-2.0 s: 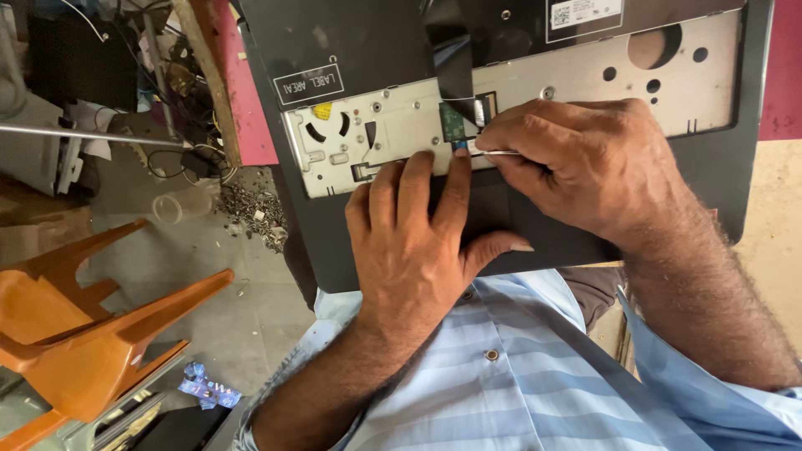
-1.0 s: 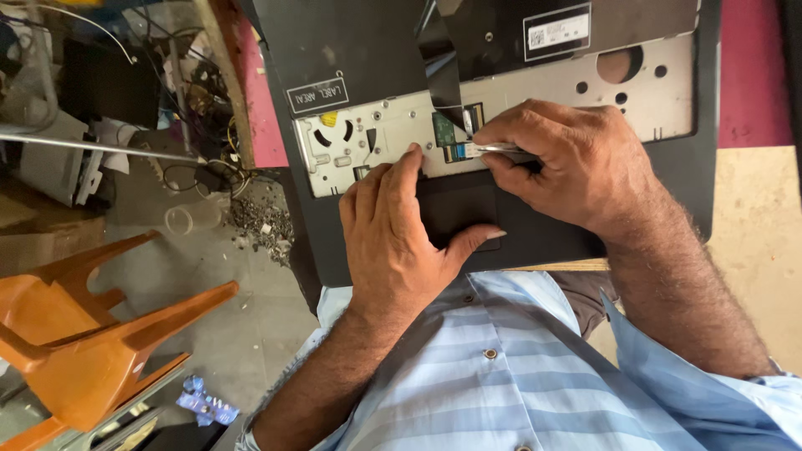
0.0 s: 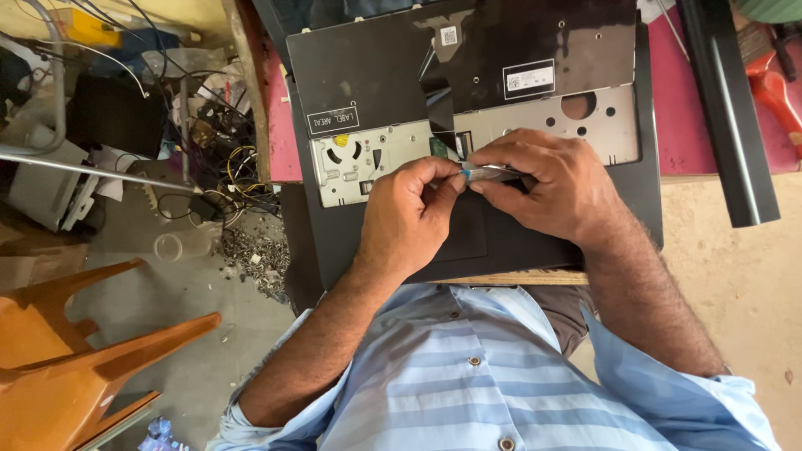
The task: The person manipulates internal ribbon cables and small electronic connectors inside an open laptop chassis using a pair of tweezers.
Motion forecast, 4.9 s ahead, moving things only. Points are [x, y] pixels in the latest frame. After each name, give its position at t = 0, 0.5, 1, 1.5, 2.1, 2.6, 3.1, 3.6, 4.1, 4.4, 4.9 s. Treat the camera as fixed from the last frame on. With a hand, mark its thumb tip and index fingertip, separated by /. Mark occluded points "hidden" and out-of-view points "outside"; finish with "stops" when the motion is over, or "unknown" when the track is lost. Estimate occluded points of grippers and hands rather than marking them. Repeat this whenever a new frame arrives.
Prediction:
small blue plastic tab: [466, 174] [469, 176] [467, 176] [469, 176] [472, 178] [475, 181] [474, 183] [474, 182] [476, 187] [476, 189] [473, 181]
left hand: [461, 179]/[458, 179] [464, 180]/[461, 177] [463, 184]/[462, 180] [464, 183]/[461, 180] [471, 189]/[467, 184] [474, 192]/[471, 189] [470, 195]/[468, 192] [473, 191]/[468, 193] [470, 194]/[467, 194] [472, 193]/[467, 194] [461, 183]/[463, 179]
right hand: [480, 185]/[480, 156] [485, 175]/[483, 164] [475, 178]/[483, 164] [476, 180]/[483, 166] [484, 176]/[491, 165] [488, 178]/[494, 170] [484, 180]/[494, 170] [485, 182]/[496, 174] [483, 187]/[492, 174] [487, 186]/[488, 175] [485, 180]/[496, 170]

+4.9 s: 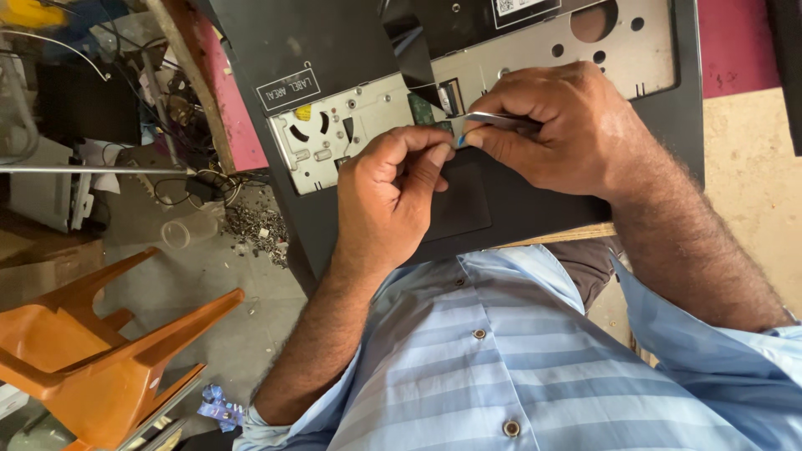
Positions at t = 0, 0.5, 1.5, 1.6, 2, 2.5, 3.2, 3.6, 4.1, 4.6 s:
metal tweezers: [504, 121] [481, 179] [489, 128] [495, 126] [487, 140] [486, 143] [481, 141] [482, 139] [486, 125] [476, 126]
white ribbon cable: [466, 129] [453, 142] [438, 138] [442, 137] [449, 138] [458, 139] [454, 139] [452, 140] [451, 132] [443, 135]
small blue plastic tab: [459, 142] [454, 154] [452, 147] [451, 144] hidden hidden hidden [374, 191] hidden hidden
left hand: [443, 147]/[446, 142] [444, 163]/[438, 146] [442, 156]/[434, 149] [441, 152]/[432, 149] [450, 148]/[445, 158] [430, 175]/[424, 181] [374, 198]/[367, 184] [371, 198]/[366, 177] [344, 183]/[337, 171] [335, 180]/[330, 168]
right hand: [473, 138]/[484, 123] [457, 157]/[483, 153] [473, 141]/[476, 118] [471, 141]/[476, 122] [468, 151]/[466, 128] [473, 142]/[467, 125] [468, 138]/[465, 126] [468, 138]/[468, 126] [470, 137]/[468, 117] [469, 135]/[454, 115]

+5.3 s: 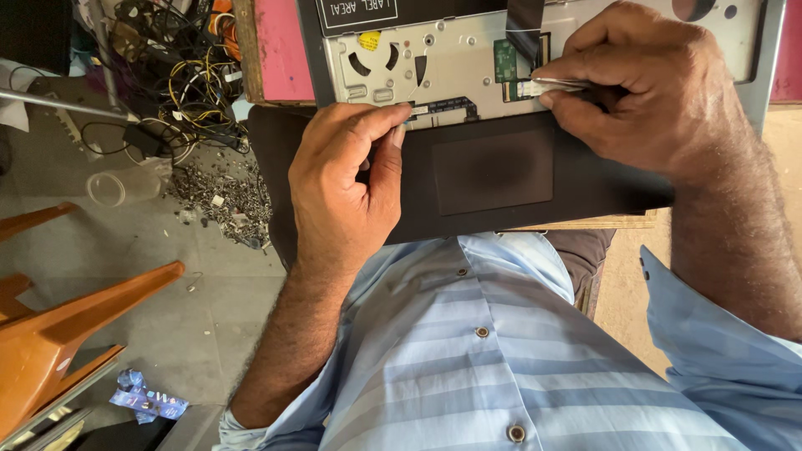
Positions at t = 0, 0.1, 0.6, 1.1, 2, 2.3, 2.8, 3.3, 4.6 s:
metal tweezers: [566, 84] [566, 85] [563, 88] [610, 95] [602, 136] [674, 178] [578, 148] [565, 138] hidden
white ribbon cable: [535, 89] [535, 90] [534, 92] [555, 86] stops
left hand: [398, 126]/[403, 109] [397, 127]/[402, 110] [399, 126]/[403, 106] [397, 130]/[403, 109] [405, 127]/[408, 112] [403, 130]/[410, 109] [403, 100]/[408, 85] [404, 96]/[411, 80] [400, 103]/[408, 82]
right hand: [554, 91]/[549, 67] [550, 92]/[547, 67] [537, 99]/[543, 76] [611, 112]/[603, 76] [603, 143]/[608, 131] [642, 165]/[662, 162] [570, 155]/[573, 156] [578, 151]/[574, 156] [619, 162]/[639, 144]

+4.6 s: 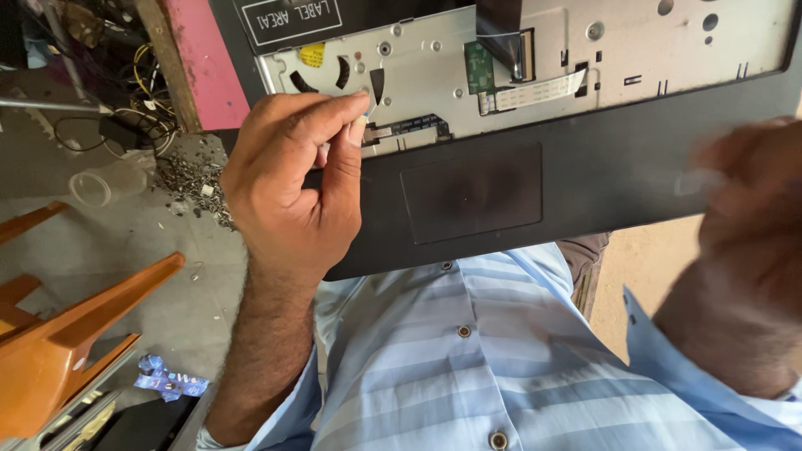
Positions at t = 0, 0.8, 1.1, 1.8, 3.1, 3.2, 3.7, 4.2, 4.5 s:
metal tweezers: hidden [590, 112] [599, 112] [598, 112] [621, 97] [622, 96] [698, 94] [613, 18] [597, 4]
white ribbon cable: [540, 91] [533, 95] [535, 94] [529, 96] [522, 89] [542, 87] stops
left hand: [356, 119]/[359, 100] [353, 111]/[358, 94] [356, 111]/[358, 101] [356, 115]/[359, 96] [356, 107]/[358, 96] [357, 108]/[359, 93] [349, 112]/[350, 101] [340, 118]/[343, 106] [338, 122]/[336, 108]
right hand: [620, 179]/[646, 157] [527, 111]/[542, 77] [536, 120]/[546, 71] [530, 109]/[546, 83] [545, 87]/[551, 82] [582, 79]/[576, 68] [653, 69]/[646, 52] outside/[633, 4] outside

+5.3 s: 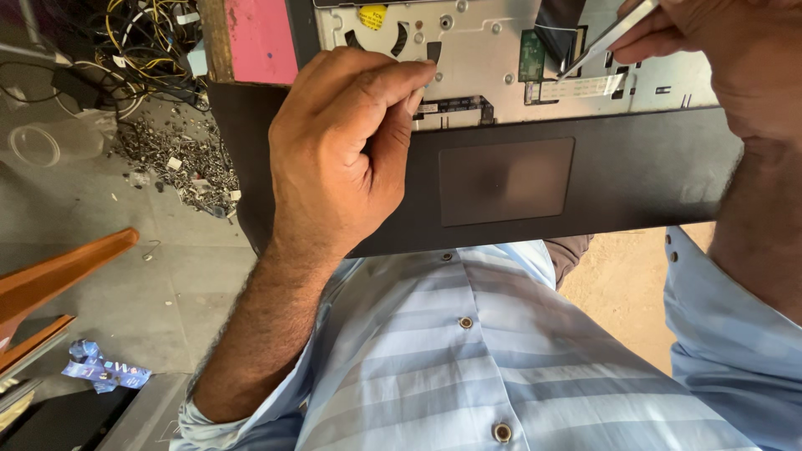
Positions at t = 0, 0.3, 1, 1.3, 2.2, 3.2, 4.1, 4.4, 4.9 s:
metal tweezers: [623, 28] [628, 30] [583, 167] [576, 158] hidden [639, 188] [736, 164] [640, 148] [615, 96]
right hand: outside/[639, 11] [712, 0]/[664, 20] [585, 166]/[616, 180] [578, 166]/[601, 190] [505, 176]/[576, 89] [576, 160]/[606, 105] [758, 161]/[759, 149] [607, 110]/[610, 109] [576, 106]/[590, 75]

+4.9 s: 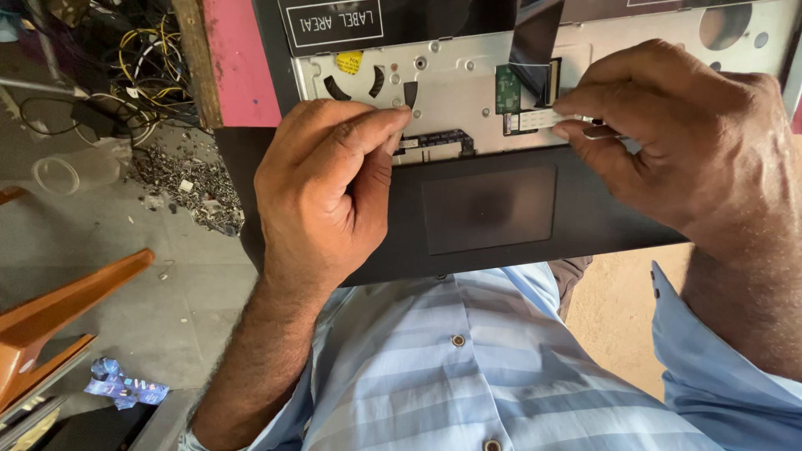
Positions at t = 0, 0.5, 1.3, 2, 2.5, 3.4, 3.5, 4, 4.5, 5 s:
metal tweezers: [594, 123] [601, 122] [609, 146] [608, 148] [727, 162] [583, 126] [583, 126] [577, 132] [574, 138] [571, 145]
right hand: [557, 131]/[569, 103] [571, 131]/[572, 105] [582, 131]/[590, 136] [577, 125]/[587, 147] [651, 128]/[657, 129] [542, 128]/[562, 100] [543, 128]/[562, 101] [540, 134]/[556, 106] [538, 144]/[560, 113] [538, 152]/[551, 116]

